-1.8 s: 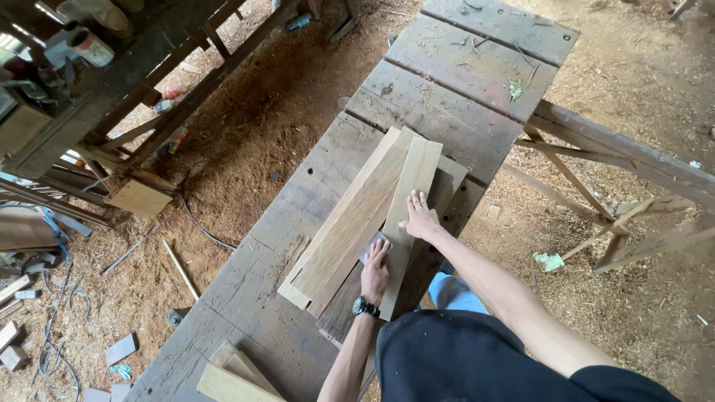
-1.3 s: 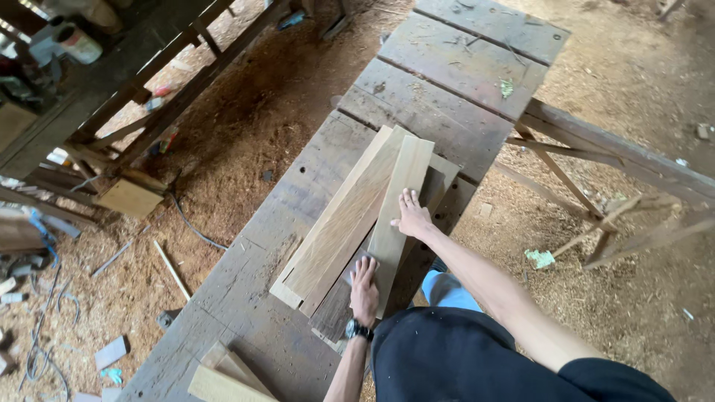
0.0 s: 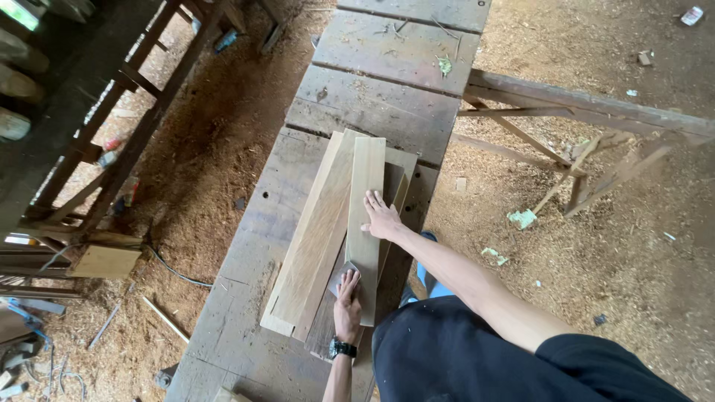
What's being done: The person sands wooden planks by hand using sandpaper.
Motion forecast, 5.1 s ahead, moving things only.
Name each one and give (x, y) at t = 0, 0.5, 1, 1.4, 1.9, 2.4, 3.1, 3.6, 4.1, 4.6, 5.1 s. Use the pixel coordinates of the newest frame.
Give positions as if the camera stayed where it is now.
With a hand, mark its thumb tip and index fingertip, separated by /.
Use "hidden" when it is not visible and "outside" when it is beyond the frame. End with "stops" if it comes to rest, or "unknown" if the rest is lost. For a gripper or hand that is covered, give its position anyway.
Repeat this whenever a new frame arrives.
dark brown sandpaper piece: (344, 278) (345, 244) (346, 250) (352, 247) (345, 231) (373, 244) (392, 178) (404, 143) (414, 161) (410, 110) (382, 191)
smooth pale wooden plank: (365, 228) (368, 233) (367, 235) (369, 235) (365, 237) (391, 209) (408, 177) (408, 178) (410, 174) (402, 183) (399, 152)
left hand: (355, 292)/(356, 274) (353, 260)/(355, 236) (355, 266)/(357, 242) (360, 265)/(361, 241) (357, 240)/(355, 220) (388, 252)/(387, 234) (409, 191)/(409, 171) (421, 152)/(420, 133) (431, 171)/(427, 152) (427, 117)/(422, 97) (399, 200)/(393, 180)
right hand: (362, 229)/(366, 197) (365, 230)/(368, 199) (363, 235)/(367, 203) (366, 237)/(370, 205) (364, 239)/(365, 208) (391, 209)/(395, 182) (416, 179)/(413, 155) (463, 133)/(458, 126) (490, 180)/(492, 177) (482, 152)/(483, 156) (428, 154)/(421, 134)

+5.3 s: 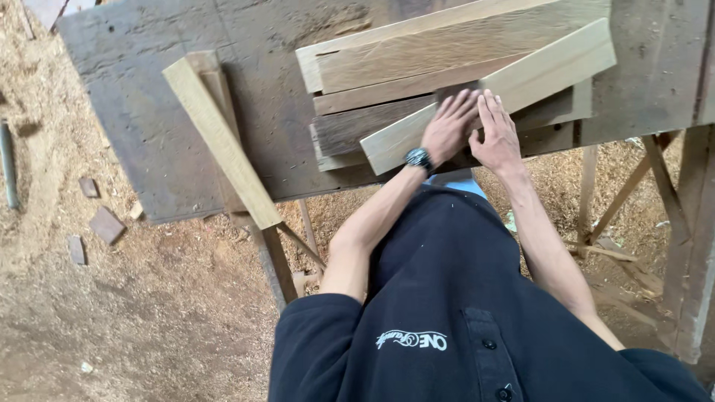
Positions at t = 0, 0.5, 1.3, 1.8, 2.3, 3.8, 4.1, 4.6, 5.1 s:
dark brown sandpaper piece: (459, 98) (441, 122) (425, 141) (420, 145) (422, 136) (409, 135) (440, 112) (497, 50) (578, 55)
smooth pale wooden plank: (492, 96) (515, 99) (492, 104) (490, 103) (491, 101) (468, 100) (474, 100) (468, 103) (471, 107)
wide tan grained wooden plank: (458, 45) (458, 45) (469, 47) (469, 48) (476, 48) (418, 24) (420, 37) stops
left hand: (463, 128)/(478, 99) (443, 147)/(454, 131) (370, 91)/(362, 46) (370, 87)/(352, 50) (366, 86)/(374, 76) (344, 43)/(348, 35) (373, 75)/(381, 65) (418, 158)/(418, 129) (413, 161)/(419, 138)
right hand: (477, 133)/(483, 97) (453, 152)/(444, 126) (454, 153)/(438, 144) (450, 156)/(432, 146) (450, 147)/(433, 137) (432, 145)/(422, 135) (451, 132)/(455, 138) (498, 73)/(500, 59) (560, 82)/(562, 47)

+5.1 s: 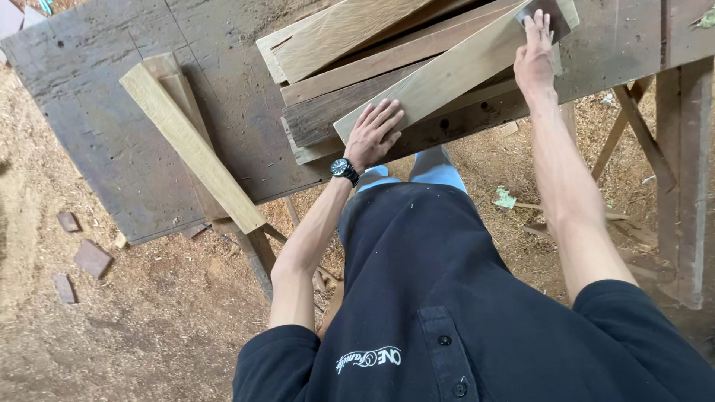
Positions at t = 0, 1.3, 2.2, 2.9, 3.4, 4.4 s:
dark brown sandpaper piece: (541, 19) outside (423, 81) (452, 59) (415, 72) (484, 30)
smooth pale wooden plank: (447, 76) (450, 81) (456, 77) (450, 92) (455, 85) (461, 71)
left hand: (396, 136)/(400, 112) (391, 118)/(387, 109) (404, 142)/(403, 109) (385, 128)/(385, 108) (381, 124)/(388, 107) (475, 80)/(472, 33)
right hand: (527, 47)/(525, 13) (536, 29)/outside (435, 104)/(416, 87) (464, 81)/(442, 68) (425, 92)/(407, 89) (500, 55)/(479, 51)

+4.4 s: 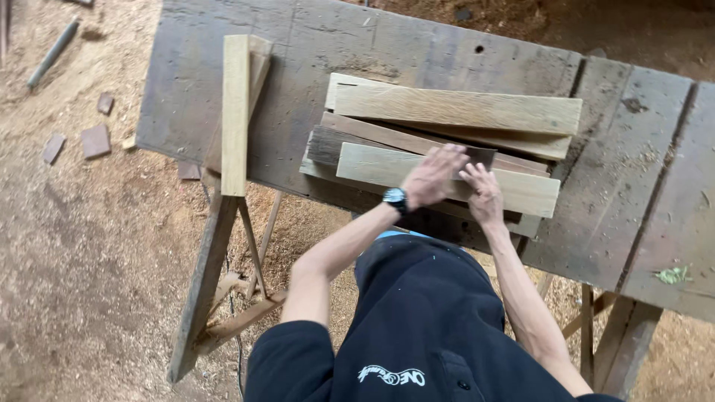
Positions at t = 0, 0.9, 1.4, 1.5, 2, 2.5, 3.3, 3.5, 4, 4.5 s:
dark brown sandpaper piece: (477, 162) (432, 157) (402, 148) (371, 139) (431, 160) (388, 138) (386, 135) (428, 153) (392, 135) (335, 121)
smooth pale wooden plank: (447, 179) (462, 171) (422, 157) (418, 155) (423, 153) (418, 143) (409, 136) (411, 138) (408, 140) (409, 146)
left hand: (448, 187)/(462, 154) (434, 175)/(448, 156) (405, 163)/(415, 142) (386, 154)/(391, 133) (435, 176)/(446, 156) (405, 149)/(403, 128) (408, 139)/(403, 124) (438, 166)/(441, 143) (407, 140)/(402, 125) (354, 121)/(346, 107)
right hand: (477, 186)/(465, 173) (485, 200)/(493, 156) (433, 192)/(458, 146) (434, 195)/(456, 147) (442, 192)/(459, 148) (441, 183)/(459, 140) (449, 177)/(453, 137) (453, 173)/(453, 138) (458, 166)/(453, 139) (457, 165)/(451, 142)

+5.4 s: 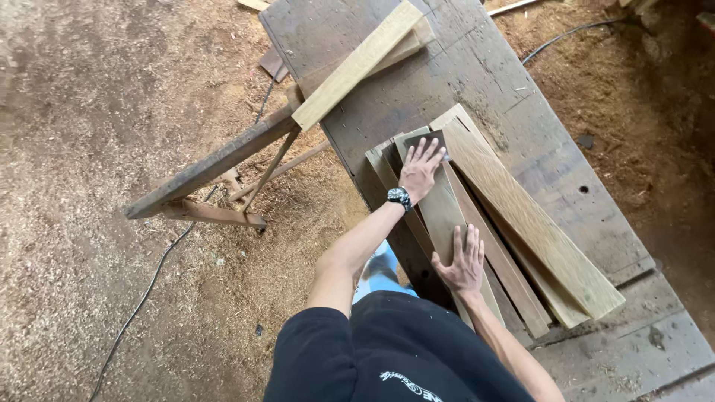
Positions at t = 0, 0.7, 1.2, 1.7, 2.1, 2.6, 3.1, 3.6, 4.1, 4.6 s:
dark brown sandpaper piece: (426, 148) (455, 185) (437, 177) (420, 143) (420, 153) (415, 131) (406, 130) (406, 135) (399, 138) (396, 135)
left hand: (433, 160)/(440, 145) (453, 202)/(470, 187) (439, 196)/(453, 180) (430, 155)/(438, 144) (418, 165)/(435, 154) (417, 146)/(430, 138) (415, 134)/(423, 124) (412, 148)/(417, 134) (402, 148)/(409, 132) (399, 149)/(406, 133)
right hand: (433, 252)/(457, 223) (435, 251)/(463, 221) (447, 242)/(466, 222) (444, 246)/(461, 228) (444, 246)/(462, 228) (442, 246)/(461, 226) (442, 246)/(461, 227) stops

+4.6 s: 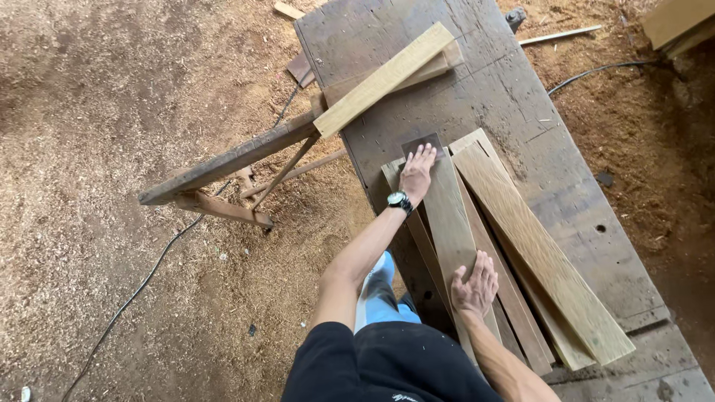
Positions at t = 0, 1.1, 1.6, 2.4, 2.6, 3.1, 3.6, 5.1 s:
dark brown sandpaper piece: (422, 150) (420, 169) (424, 169) (419, 188) (419, 174) (418, 177) (410, 171) (412, 160)
smooth pale wooden plank: (458, 252) (453, 260) (457, 259) (465, 266) (463, 267) (467, 271) (463, 268) (469, 264)
left hand: (424, 164)/(433, 148) (420, 185)/(430, 170) (423, 182)/(434, 168) (419, 201)/(430, 186) (427, 187)/(433, 172) (425, 184)/(427, 171) (417, 181)/(418, 165) (424, 175)/(420, 156)
right hand: (461, 269)/(482, 251) (437, 236)/(456, 215) (443, 233)/(462, 212) (447, 229)/(468, 210) (447, 232)/(466, 213) (449, 233)/(466, 214) (451, 225)/(470, 207) (455, 224)/(474, 205)

